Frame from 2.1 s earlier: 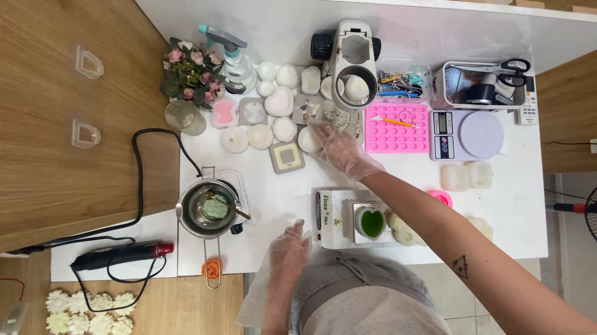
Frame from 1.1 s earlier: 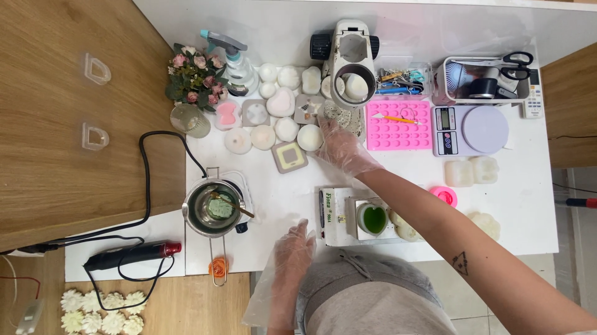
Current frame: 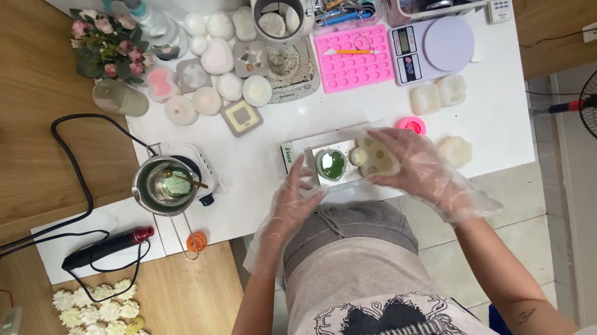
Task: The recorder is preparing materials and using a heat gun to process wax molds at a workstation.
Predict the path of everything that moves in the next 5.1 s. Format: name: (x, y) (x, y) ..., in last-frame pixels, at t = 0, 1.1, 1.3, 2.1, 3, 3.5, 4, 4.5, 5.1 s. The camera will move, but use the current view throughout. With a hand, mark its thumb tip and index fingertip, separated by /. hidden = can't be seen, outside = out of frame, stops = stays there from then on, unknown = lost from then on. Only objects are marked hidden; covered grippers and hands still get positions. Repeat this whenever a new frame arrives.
black handheld blower fan with silver rim: (442, 3) (442, 3) (442, 3) (442, 3) (442, 3) (442, 3) (442, 3) outside (525, 48)
left hand: (326, 193)/(300, 153) (333, 193)/(322, 147) (333, 194)/(324, 148) (332, 192)/(324, 148) (334, 193)/(317, 149) (329, 203)/(303, 159) (325, 216)/(278, 192) (342, 228)/(294, 213) (386, 189)/(351, 145)
right hand: (370, 187)/(369, 130) (349, 184)/(338, 141) (348, 182)/(338, 142) (347, 179)/(336, 143) (359, 175)/(355, 141) (490, 77)/(480, 82) outside outside (492, 53)/(458, 53)

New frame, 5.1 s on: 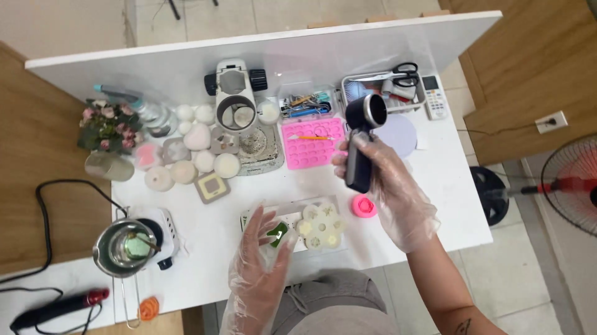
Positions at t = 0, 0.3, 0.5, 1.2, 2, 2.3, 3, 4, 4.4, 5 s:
black handheld blower fan with silver rim: (363, 130) (369, 177) (371, 207) (353, 278) (315, 284) (304, 295) (311, 320) (312, 305) (312, 306) (319, 289)
left hand: (289, 245)/(256, 204) (274, 247)/(249, 209) (274, 242)/(253, 204) (273, 236)/(315, 217) (285, 239)/(322, 243) (262, 275)/(286, 268) outside outside (250, 314)/(245, 305) (220, 280)/(214, 254)
right hand: (362, 132)/(349, 130) (364, 192)/(362, 174) (364, 224)/(370, 204) (347, 285)/(372, 263) (324, 311)/(346, 276) (323, 316)/(335, 278) (332, 331)/(337, 288) (332, 323)/(338, 272) (333, 325)/(338, 272) (330, 313)/(338, 268)

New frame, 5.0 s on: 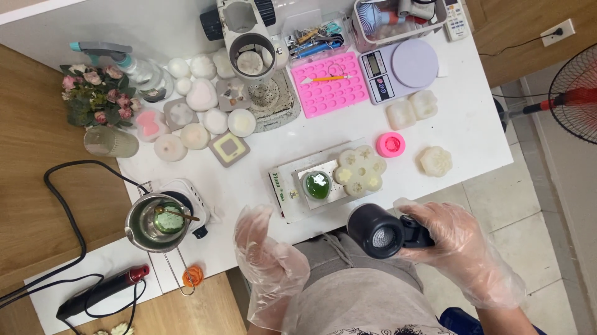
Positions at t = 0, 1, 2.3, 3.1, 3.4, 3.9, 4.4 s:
black handheld blower fan with silver rim: (384, 231) (414, 220) (444, 189) (423, 158) (411, 151) (404, 155) (410, 152)
left hand: (279, 239)/(269, 212) (280, 234)/(280, 223) (299, 241)/(249, 199) (329, 246)/(269, 197) (327, 247)/(267, 198) (328, 239)/(277, 193) (331, 238)/(280, 192)
right hand: (392, 253)/(398, 207) (413, 248)/(431, 208) (425, 220)/(449, 183) (423, 194)/(435, 153) (409, 189)/(424, 145) (403, 191)/(415, 151) (405, 187)/(419, 153)

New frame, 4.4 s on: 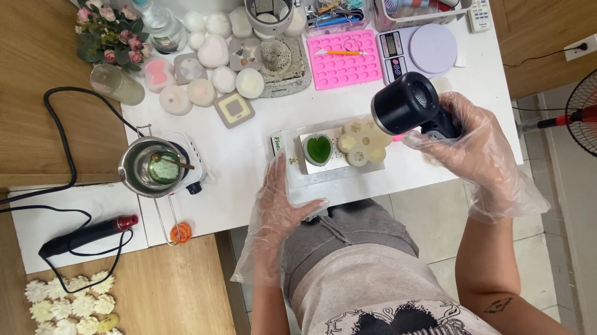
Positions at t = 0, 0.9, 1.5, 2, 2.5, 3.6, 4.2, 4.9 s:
black handheld blower fan with silver rim: (413, 108) (553, 115) (486, 131) (464, 130) (460, 125) (457, 124) (457, 126) (452, 124)
left hand: (325, 205)/(280, 151) (326, 205)/(281, 150) (327, 184)/(283, 139) (333, 180)/(286, 135) stops
right hand: (405, 143)/(423, 112) (544, 146)/(504, 108) (498, 154)/(468, 146) (475, 144)/(453, 146) (471, 137)/(450, 144) (469, 136)/(451, 145) (470, 138)/(451, 146) (465, 135)/(445, 144)

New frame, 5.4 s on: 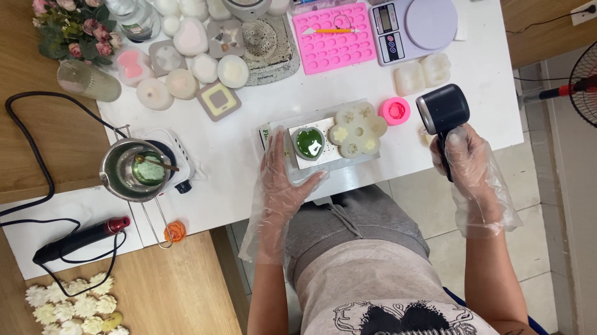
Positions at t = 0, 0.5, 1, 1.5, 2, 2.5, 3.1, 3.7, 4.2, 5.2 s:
black handheld blower fan with silver rim: (443, 118) (444, 119) (440, 120) (437, 119) (436, 120) (435, 121) (430, 119) (423, 122) stops
right hand: (453, 133)/(434, 136) (452, 134)/(436, 136) (449, 137)/(434, 137) (446, 134)/(432, 138) (443, 136)/(430, 139) (443, 136)/(428, 137) (435, 133)/(425, 132) (429, 136)/(420, 129) stops

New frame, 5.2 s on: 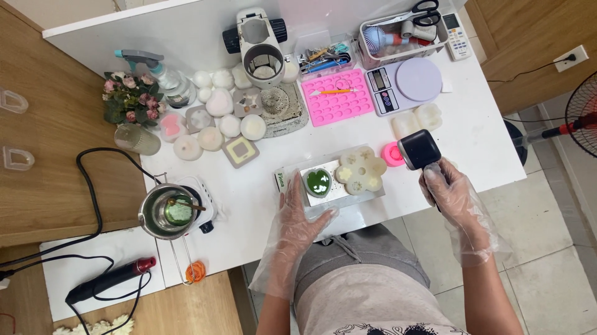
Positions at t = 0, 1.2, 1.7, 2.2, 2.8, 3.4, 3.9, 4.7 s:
black handheld blower fan with silver rim: (422, 157) (417, 158) (412, 161) (409, 165) (409, 163) (408, 157) (413, 150) (430, 147)
left hand: (338, 214)/(296, 171) (309, 210)/(277, 183) (280, 210)/(279, 205) (319, 229)/(289, 206) (320, 223)/(276, 189) (318, 233)/(266, 190) (317, 225)/(248, 198) (344, 207)/(284, 160)
right hand: (426, 169)/(420, 167) (422, 170)/(416, 167) (418, 173)/(410, 170) (415, 176)/(407, 172) (415, 173)/(409, 170) (418, 172)/(412, 173) (425, 159)/(418, 167) (439, 158)/(418, 166)

